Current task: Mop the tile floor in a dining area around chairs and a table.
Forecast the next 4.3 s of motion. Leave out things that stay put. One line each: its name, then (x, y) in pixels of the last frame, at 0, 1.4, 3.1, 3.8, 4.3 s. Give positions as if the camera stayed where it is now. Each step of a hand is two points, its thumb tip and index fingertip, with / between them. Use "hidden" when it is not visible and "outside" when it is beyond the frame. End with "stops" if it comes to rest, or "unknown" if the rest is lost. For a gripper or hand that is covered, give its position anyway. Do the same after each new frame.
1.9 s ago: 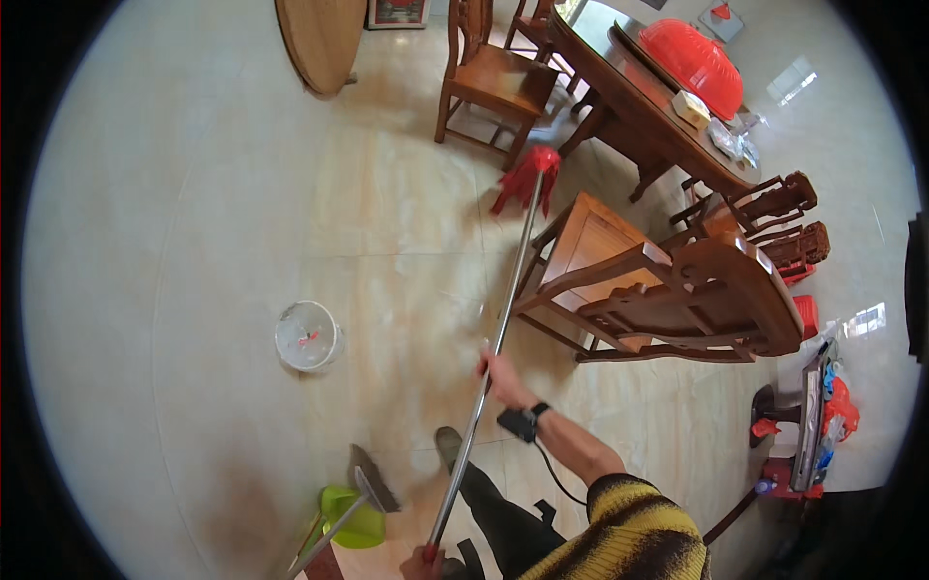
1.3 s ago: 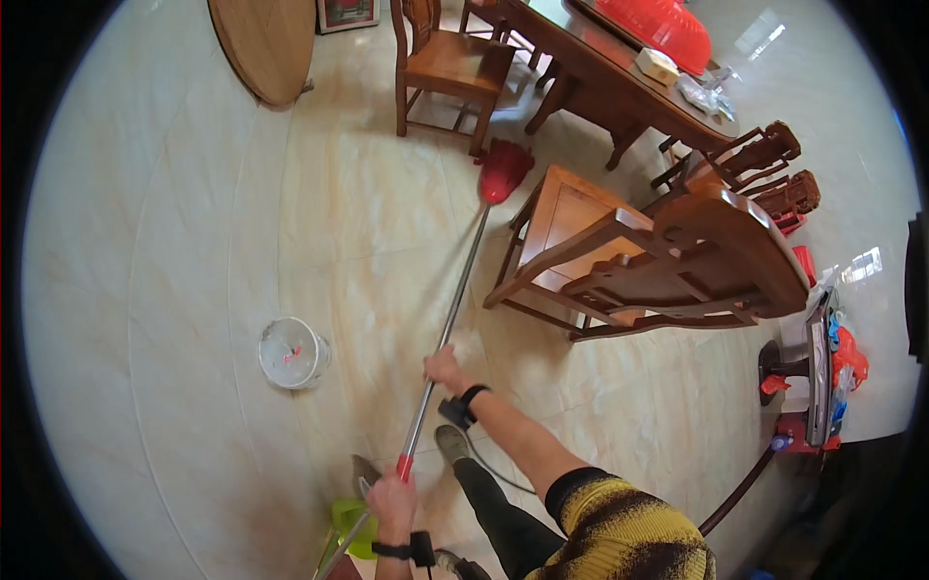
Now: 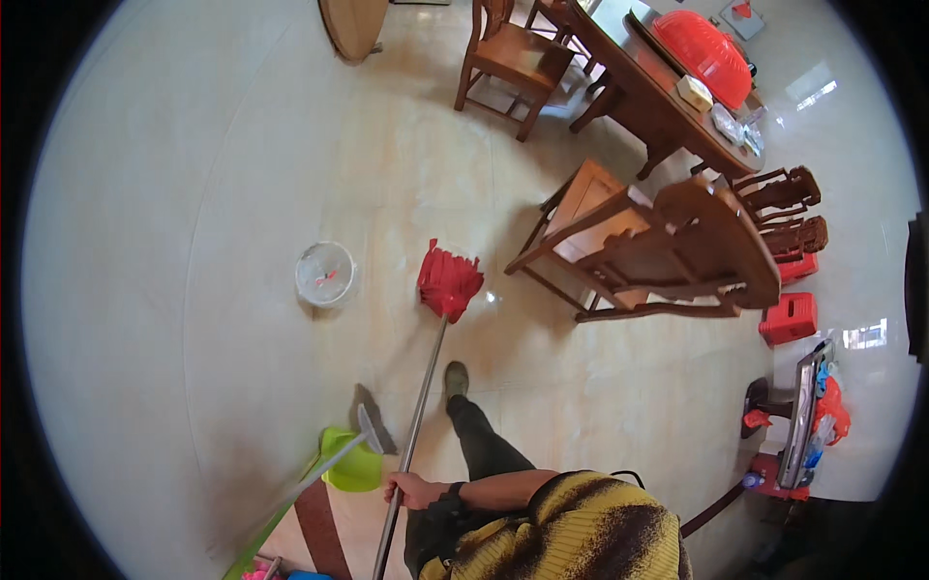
red string mop with metal handle: (427, 384) (544, 158) (504, 143) (477, 171) (470, 161)
left hand: outside (458, 203)/(459, 207) (369, 167)/(366, 179) (301, 224)/(300, 232) (238, 188)/(230, 192)
right hand: (388, 477)/(390, 480) (495, 194)/(490, 201) (438, 160)/(433, 166) (408, 196)/(406, 213) (400, 161)/(396, 164)

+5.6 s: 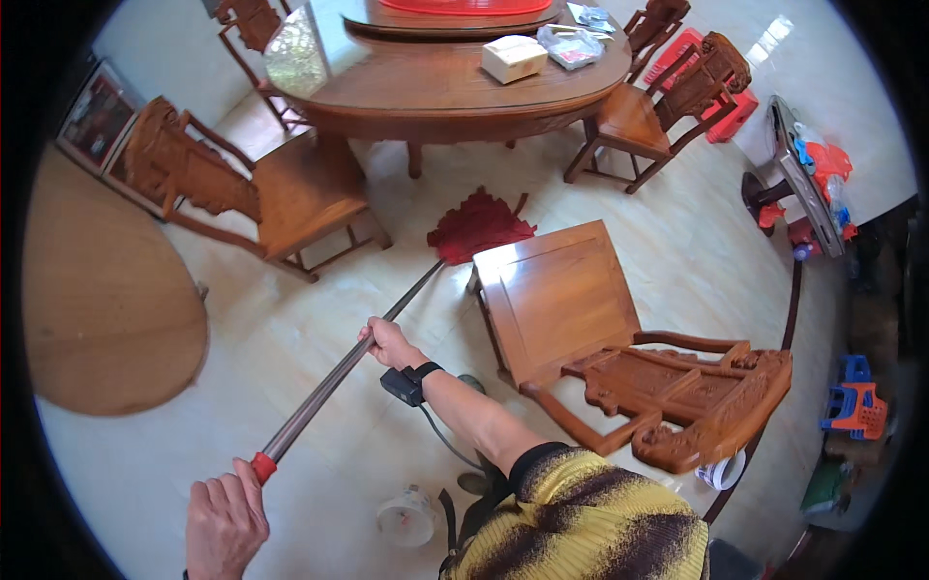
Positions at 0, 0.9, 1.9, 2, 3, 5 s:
red string mop with metal handle: (395, 312) (516, 566) outside outside (501, 502) outside
left hand: (238, 489)/(233, 465) outside outside outside outside unknown
right hand: (369, 321)/(366, 323) (472, 549)/(469, 555) outside outside (475, 466)/(479, 468) outside

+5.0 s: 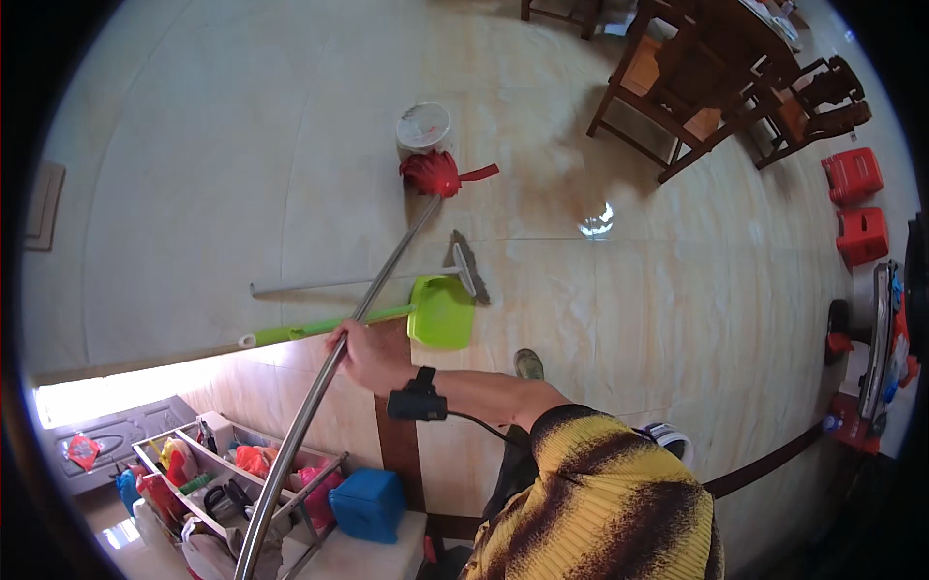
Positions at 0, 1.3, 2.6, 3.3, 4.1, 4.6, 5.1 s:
red string mop with metal handle: (370, 297) (546, 316) (440, 524) (426, 545) outside outside (411, 519)
left hand: outside (345, 427)/(349, 413) unknown
right hand: (345, 323)/(343, 331) (544, 298)/(536, 302) (430, 521)/(426, 528) (430, 523)/(431, 527) outside outside (421, 469)/(427, 473)

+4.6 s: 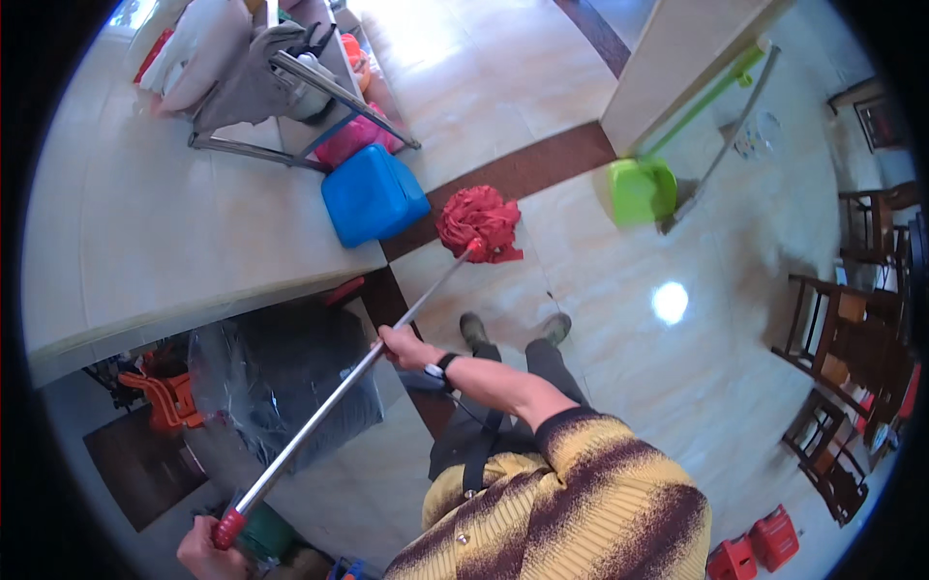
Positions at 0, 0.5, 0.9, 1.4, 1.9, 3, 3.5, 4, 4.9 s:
red string mop with metal handle: (389, 336) (492, 250) (402, 297) (307, 365) (364, 351) (556, 126) (585, 135) (670, 180) (535, 15)
left hand: (221, 526)/(219, 524) (349, 412)/(350, 405) (280, 465)/(276, 455) (227, 549)/(221, 536) (151, 497)/(148, 488) outside outside outside unknown
right hand: (380, 333)/(378, 340) (515, 234)/(515, 242) (431, 285)/(430, 294) (317, 379)/(321, 386) (364, 347)/(360, 354) (577, 206)/(577, 208) (563, 92)/(561, 93) (656, 199)/(654, 187) (543, 59)/(545, 64)

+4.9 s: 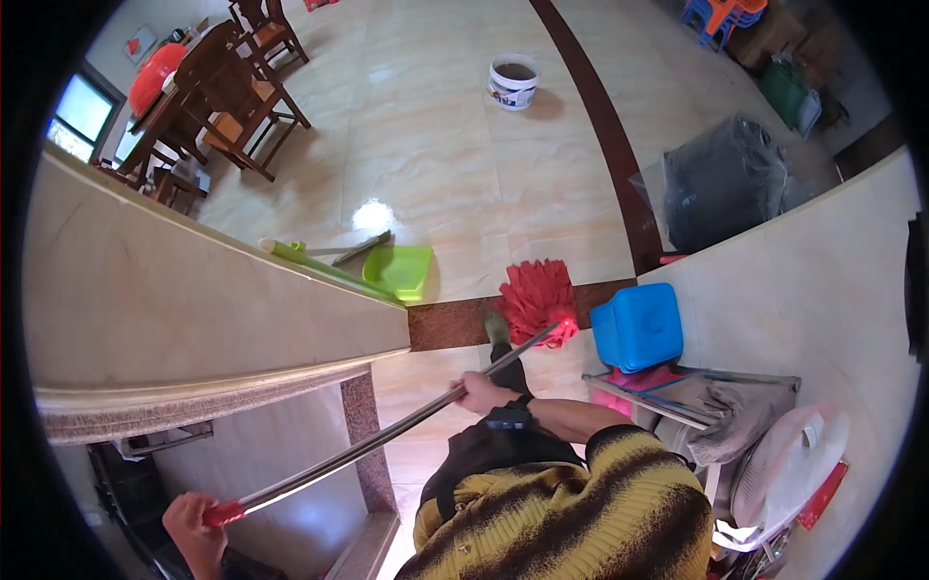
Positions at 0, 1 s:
red string mop with metal handle: (464, 389) (432, 285)
left hand: (215, 512)/(210, 512) (279, 503)/(262, 485)
right hand: (458, 380)/(457, 378) (418, 289)/(423, 295)

